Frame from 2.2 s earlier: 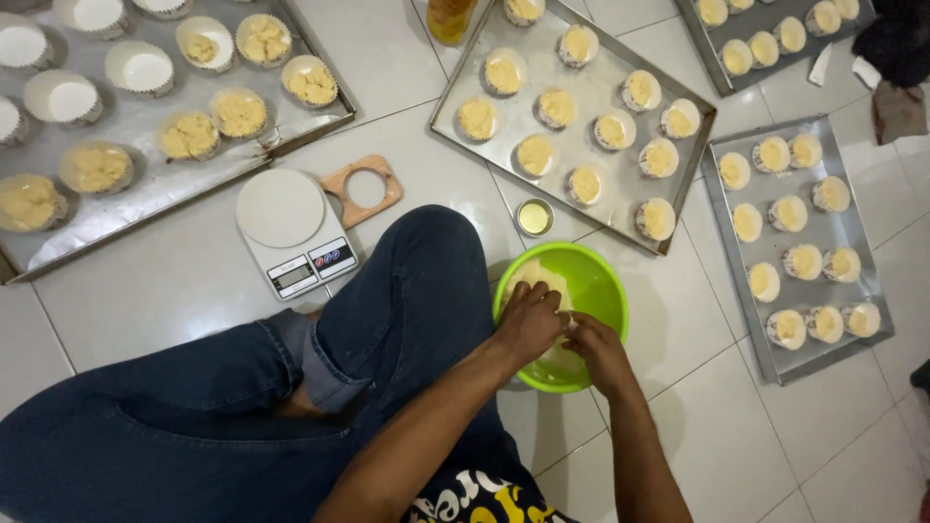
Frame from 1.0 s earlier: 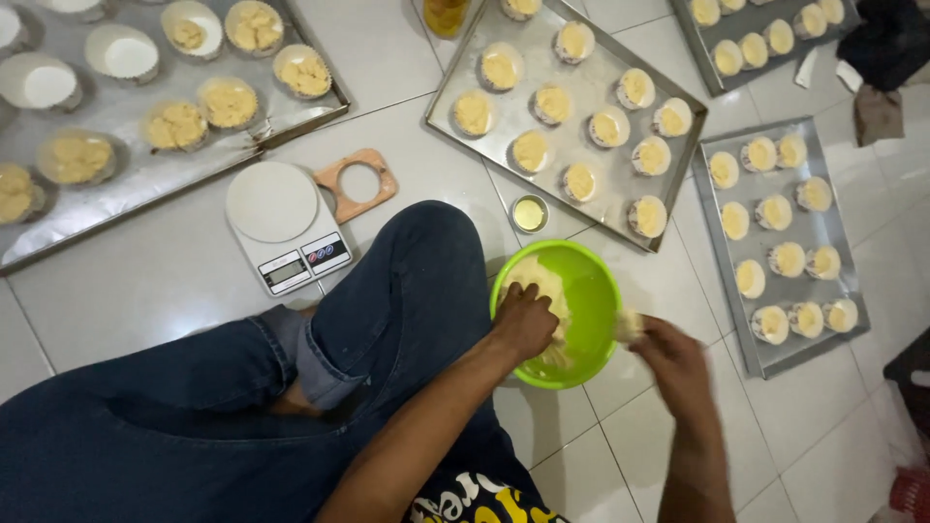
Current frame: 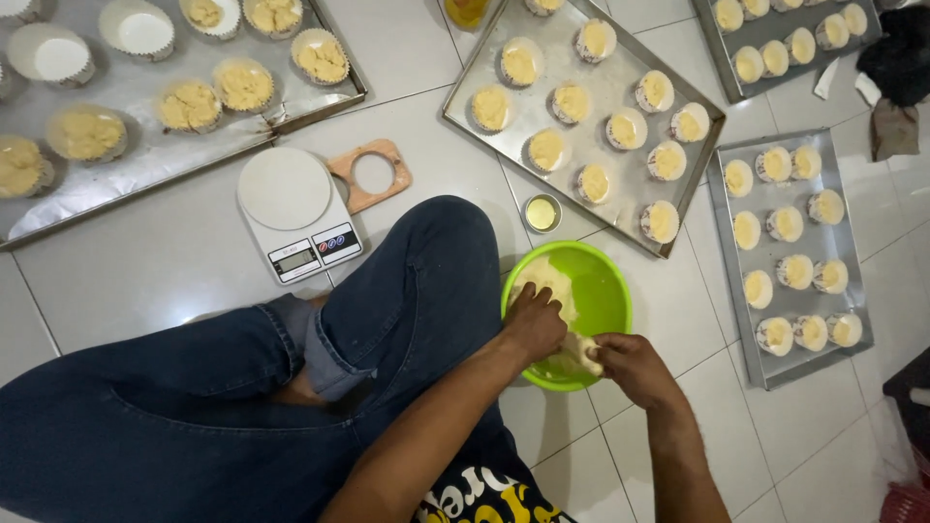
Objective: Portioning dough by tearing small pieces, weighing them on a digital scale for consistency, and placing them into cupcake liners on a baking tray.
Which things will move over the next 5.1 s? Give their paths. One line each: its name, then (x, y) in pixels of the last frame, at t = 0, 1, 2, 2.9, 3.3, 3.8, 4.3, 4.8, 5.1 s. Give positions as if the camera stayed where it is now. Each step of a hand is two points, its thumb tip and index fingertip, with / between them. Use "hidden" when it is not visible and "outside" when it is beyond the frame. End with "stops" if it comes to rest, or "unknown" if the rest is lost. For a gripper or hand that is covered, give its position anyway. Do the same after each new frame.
small piece of yellow dough: (586, 353) (580, 340) (461, 216) (274, 175) (273, 176) (262, 185) (269, 191) (267, 186) (275, 196)
left hand: (556, 341)/(548, 330) (559, 331)/(546, 328) (456, 249)/(422, 203) (259, 192)/(263, 183) (252, 198)/(258, 189) (264, 203)/(250, 191) (283, 199)/(271, 178) (276, 197)/(274, 191) (286, 202)/(275, 186)
right hand: (596, 354)/(589, 348) (581, 349)/(581, 339) (499, 232)/(477, 207) (325, 161)/(310, 147) (329, 144)/(331, 144) (307, 147)/(301, 145) (280, 177)/(250, 140) (301, 156)/(268, 116) (283, 183)/(244, 136)

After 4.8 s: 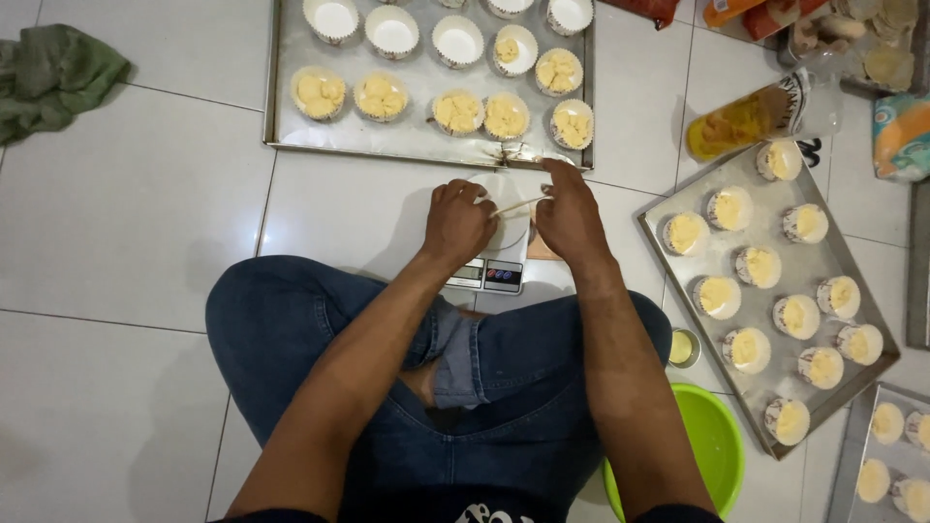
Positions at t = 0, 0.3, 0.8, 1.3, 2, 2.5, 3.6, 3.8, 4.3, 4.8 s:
left hand: (492, 218)/(491, 211) (497, 225)/(493, 208) (501, 242)/(480, 194) (486, 211)/(493, 200) (478, 185)/(487, 166) (477, 189)/(486, 169) (499, 201)/(500, 182) (498, 200)/(500, 188) (486, 213)/(488, 200) (483, 213)/(485, 202)
right hand: (549, 203)/(542, 161) (521, 216)/(514, 167) (518, 220)/(515, 174) (526, 208)/(527, 161) (556, 196)/(555, 142) (552, 194)/(546, 150) (540, 205)/(513, 190) (538, 204)/(512, 194) (535, 214)/(520, 202) (514, 224)/(492, 210)

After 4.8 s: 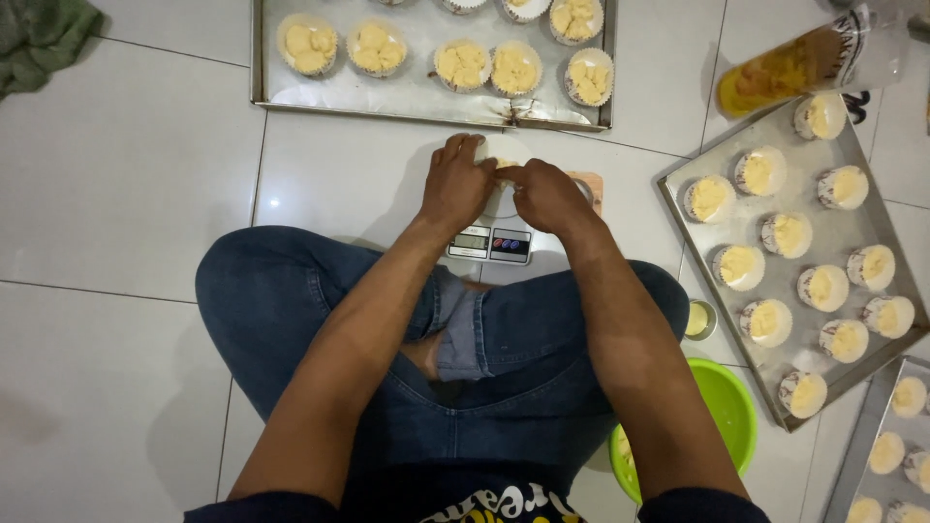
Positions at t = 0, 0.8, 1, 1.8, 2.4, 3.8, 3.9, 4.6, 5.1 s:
tiny pinch of yellow dough: hidden hidden hidden hidden hidden hidden hidden (735, 483) (744, 465)
left hand: (490, 177)/(493, 165) (492, 186)/(498, 162) (483, 185)/(496, 164) (473, 159)/(487, 141) (481, 157)/(486, 138) (484, 170)/(489, 150) (482, 171)/(488, 151) (472, 171)/(477, 149) (503, 195)/(516, 174)
right hand: (523, 188)/(500, 174) (527, 180)/(509, 173) (527, 186)/(505, 170) (528, 175)/(507, 163) (545, 166)/(524, 132) (648, 439)/(660, 427) (656, 436)/(662, 433) (742, 500)/(757, 488) (736, 484)/(785, 450)

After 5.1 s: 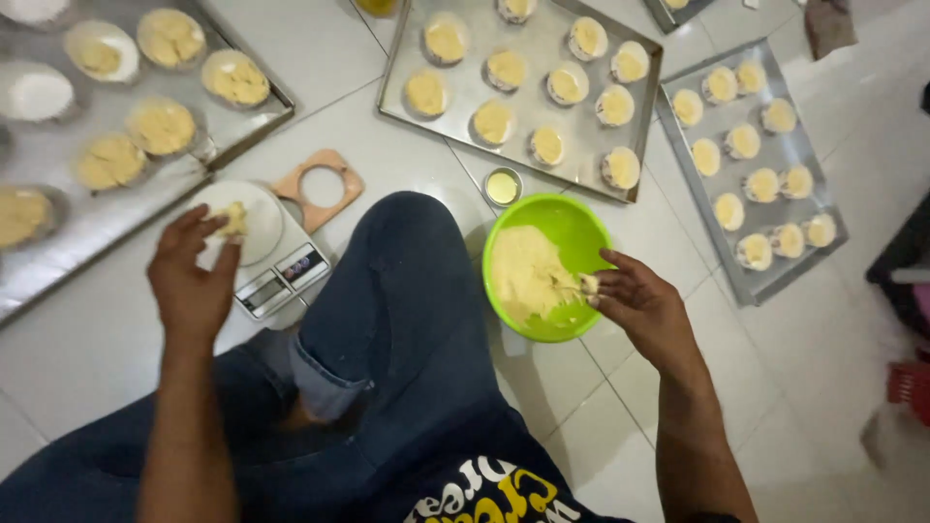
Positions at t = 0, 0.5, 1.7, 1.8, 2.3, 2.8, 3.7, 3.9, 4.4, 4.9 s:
small piece of yellow dough: (231, 221) (231, 221) (231, 221) (231, 221) (223, 230) (206, 229) (206, 229) (206, 229) (205, 227) (213, 227)
tiny pinch of yellow dough: (589, 286) (229, 215) (222, 221) (222, 224) hidden hidden hidden hidden hidden hidden
left hand: (237, 245)/(226, 222) (235, 238)/(214, 209) (222, 236)/(215, 222) (228, 237)/(219, 221) (234, 250)/(200, 218) (198, 253)/(167, 220) (181, 246)/(164, 221) (180, 245)/(168, 221) (180, 247)/(186, 224) (200, 248)/(211, 221)
right hand: (593, 305)/(604, 251) (279, 222)/(224, 154) (221, 214)/(200, 188) (218, 221)/(200, 188) (228, 218)/(217, 184) (210, 198)/(182, 178) (209, 195)/(175, 177) (212, 193)/(177, 178) (229, 223)/(192, 189) (210, 214)/(177, 180)

